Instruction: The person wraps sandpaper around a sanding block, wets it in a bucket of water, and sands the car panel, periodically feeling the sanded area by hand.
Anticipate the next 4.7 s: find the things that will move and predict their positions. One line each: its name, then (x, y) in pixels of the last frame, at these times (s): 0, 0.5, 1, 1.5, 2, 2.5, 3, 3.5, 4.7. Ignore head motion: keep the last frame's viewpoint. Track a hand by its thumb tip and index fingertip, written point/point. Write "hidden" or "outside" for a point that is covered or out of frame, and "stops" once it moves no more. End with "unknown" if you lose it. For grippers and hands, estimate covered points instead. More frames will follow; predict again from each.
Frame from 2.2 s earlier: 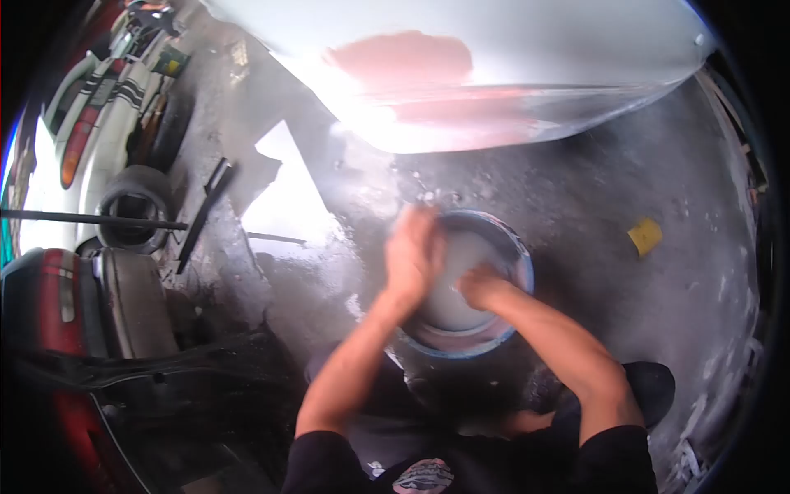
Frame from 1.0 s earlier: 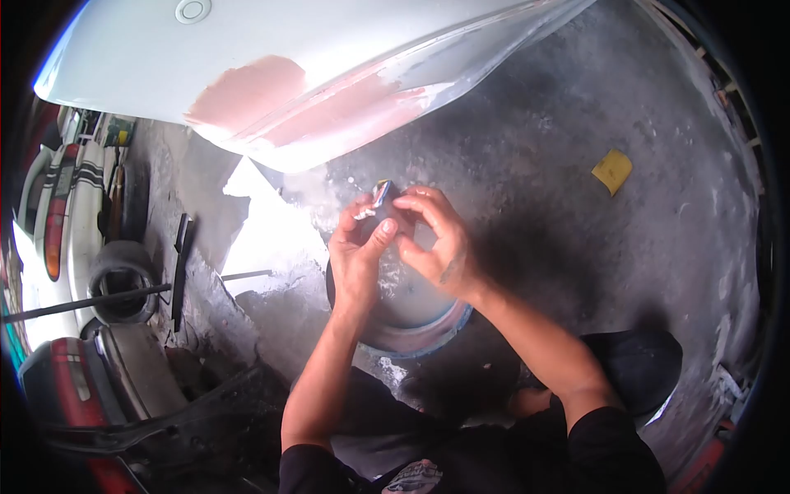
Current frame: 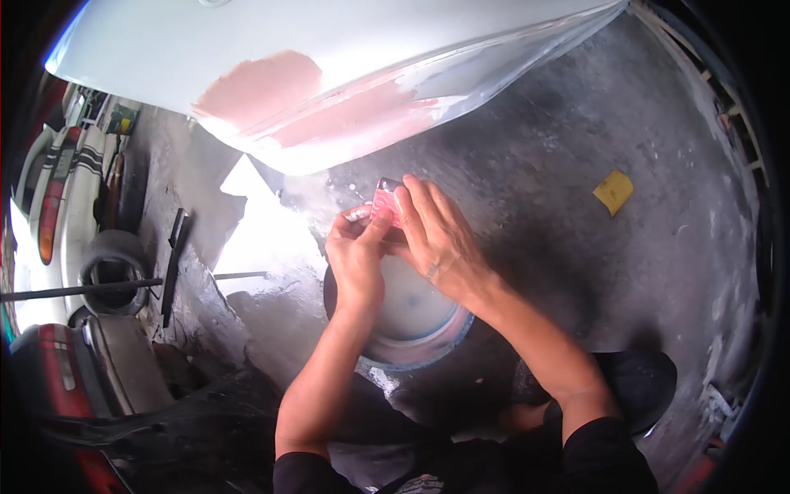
dark folded sandpaper: (385, 198) (419, 136) (398, 138) (402, 142) (419, 145) (384, 145) (418, 146) (378, 148) (422, 144)
red sanding block: (388, 207) (420, 125) (398, 122) (402, 122) (414, 123) (379, 124) (410, 128) (376, 126) (415, 124)
left hand: (384, 209)/(376, 205) (384, 209)/(368, 189) (369, 215)/(365, 216) stops
right hand: (402, 235)/(404, 186) (441, 139)/(431, 113) (418, 142)/(405, 116) (417, 138)/(412, 113) (427, 135)/(416, 112) (403, 137)/(398, 115) (420, 137)/(411, 115) (400, 134)/(395, 117) (425, 134)/(417, 109)

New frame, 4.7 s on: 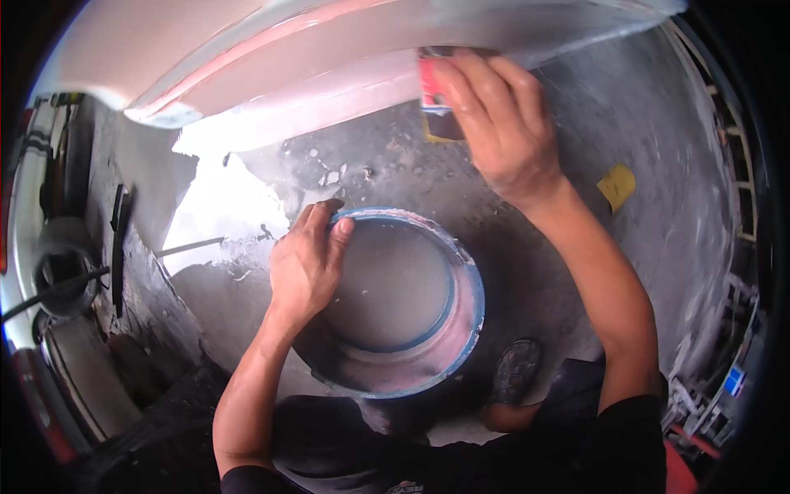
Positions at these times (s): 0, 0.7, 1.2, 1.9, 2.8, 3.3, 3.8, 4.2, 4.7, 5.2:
dark folded sandpaper: (442, 116) (438, 117) (363, 110) (381, 116) (348, 115) (417, 115) (349, 114) (367, 117) (453, 115) (400, 308)
red sanding block: (433, 82) (434, 80) (362, 77) (371, 79) (347, 85) (409, 75) (354, 73) (360, 79) (447, 79) (390, 288)
left hand: (349, 213)/(335, 202) (352, 211)/(337, 200) (350, 212)/(335, 202) (349, 216)/(336, 204) (349, 215)/(335, 203) (349, 214)/(335, 204) (352, 213)/(335, 199) (348, 218)/(333, 203) (346, 218)/(332, 203) (354, 220)/(344, 172)
right hand: (447, 99)/(443, 59) (442, 101)/(443, 64) (383, 100)/(373, 66) (395, 102)/(388, 62) (370, 109)/(364, 72) (430, 100)/(420, 57) (389, 104)/(399, 84) (382, 104)/(378, 73) (463, 101)/(461, 62) (419, 299)/(404, 280)

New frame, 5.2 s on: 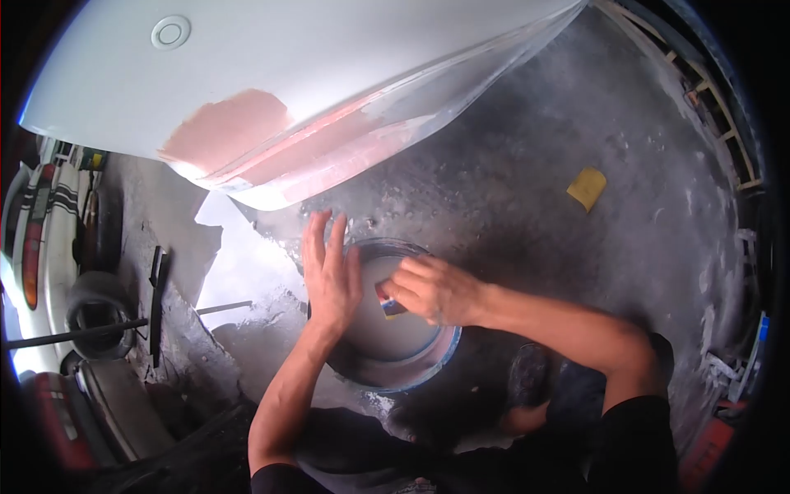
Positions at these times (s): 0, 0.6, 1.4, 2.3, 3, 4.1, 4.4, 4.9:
dark folded sandpaper: (391, 304) (390, 305) (377, 264) (383, 277) (384, 263) (401, 149) stops
red sanding block: (383, 290) hidden hidden (385, 298) (421, 306) stops
left hand: (352, 246)/(341, 215) (440, 175)/(428, 125) (364, 274)/(367, 264) (369, 287)/(347, 267) (382, 278)/(379, 267) (330, 247)/(320, 240) (333, 246)/(331, 254) (334, 244)/(335, 253)
right hand: (405, 296)/(391, 283) (405, 296)/(402, 295) (386, 262)/(378, 244) (398, 284)/(397, 262) (393, 266)/(409, 216) (421, 143)/(407, 127) (416, 139)/(401, 123) (425, 137)/(393, 125)

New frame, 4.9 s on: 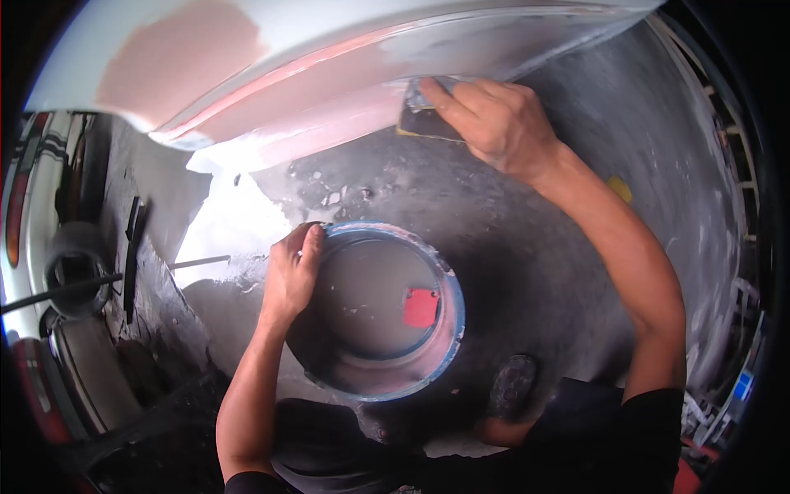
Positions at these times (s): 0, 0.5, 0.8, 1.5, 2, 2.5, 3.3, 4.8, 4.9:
dark folded sandpaper: (428, 112) (441, 112) (428, 111) (443, 114) (404, 113) (464, 113) (416, 111) (380, 111) (413, 108)
right hand: (458, 104)/(420, 80) (479, 114)/(425, 83) (470, 117)/(419, 79) (478, 118)/(428, 81) (450, 116)/(396, 83) (478, 114)/(429, 79) (472, 123)/(414, 96) (427, 121)/(380, 81) (449, 123)/(402, 89)

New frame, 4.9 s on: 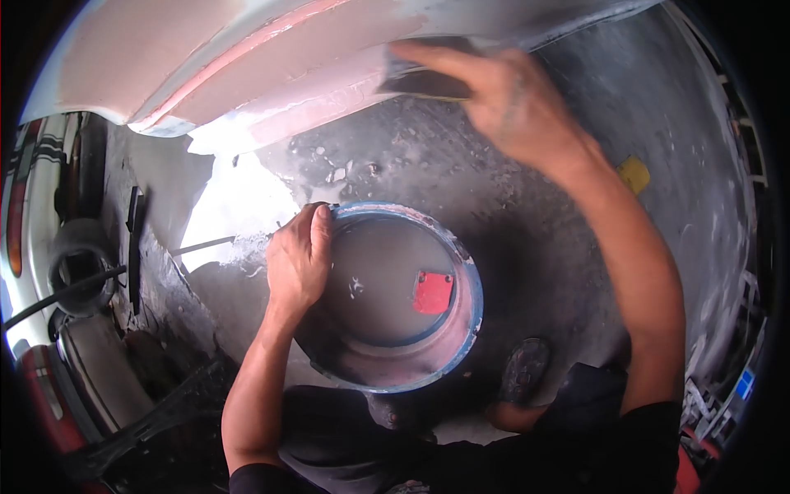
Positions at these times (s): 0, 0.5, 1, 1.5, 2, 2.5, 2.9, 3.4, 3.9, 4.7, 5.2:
dark folded sandpaper: (426, 74) (369, 74) (421, 70) (375, 75) (385, 67) (401, 64) (416, 64) (361, 77) (420, 64) (353, 76) (357, 72)
left hand: (322, 203)/(323, 218) (323, 201)/(325, 213) (322, 202)/(324, 215) (327, 208)/(317, 200) (472, 404)/(520, 341) (423, 404)/(445, 345) (368, 323)/(356, 260) (346, 222)/(326, 188) stops
right hand: (468, 91)/(413, 53) (410, 74)/(363, 46) (435, 78)/(394, 43) (414, 79)/(366, 49) (394, 83)/(355, 48) (393, 86)/(374, 61) (429, 71)/(379, 37) (383, 80)/(347, 46) (418, 81)/(386, 50) (391, 84)/(354, 52) (373, 77)/(343, 51)

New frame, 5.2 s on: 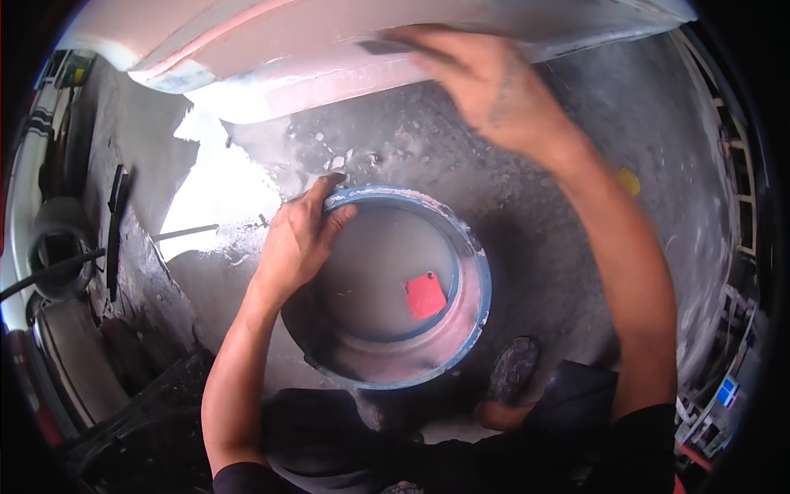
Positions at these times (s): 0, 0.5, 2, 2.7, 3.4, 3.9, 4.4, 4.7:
dark folded sandpaper: (397, 48) (384, 49) (504, 74) (475, 71) (443, 50) (424, 51) (377, 51) (408, 50)
right hand: (414, 56)/(386, 26) (407, 53)/(383, 26) (506, 78)/(481, 35) (485, 77)/(459, 28) (454, 65)/(431, 29) (443, 65)/(414, 30) (408, 60)/(368, 27) (420, 59)/(393, 27)

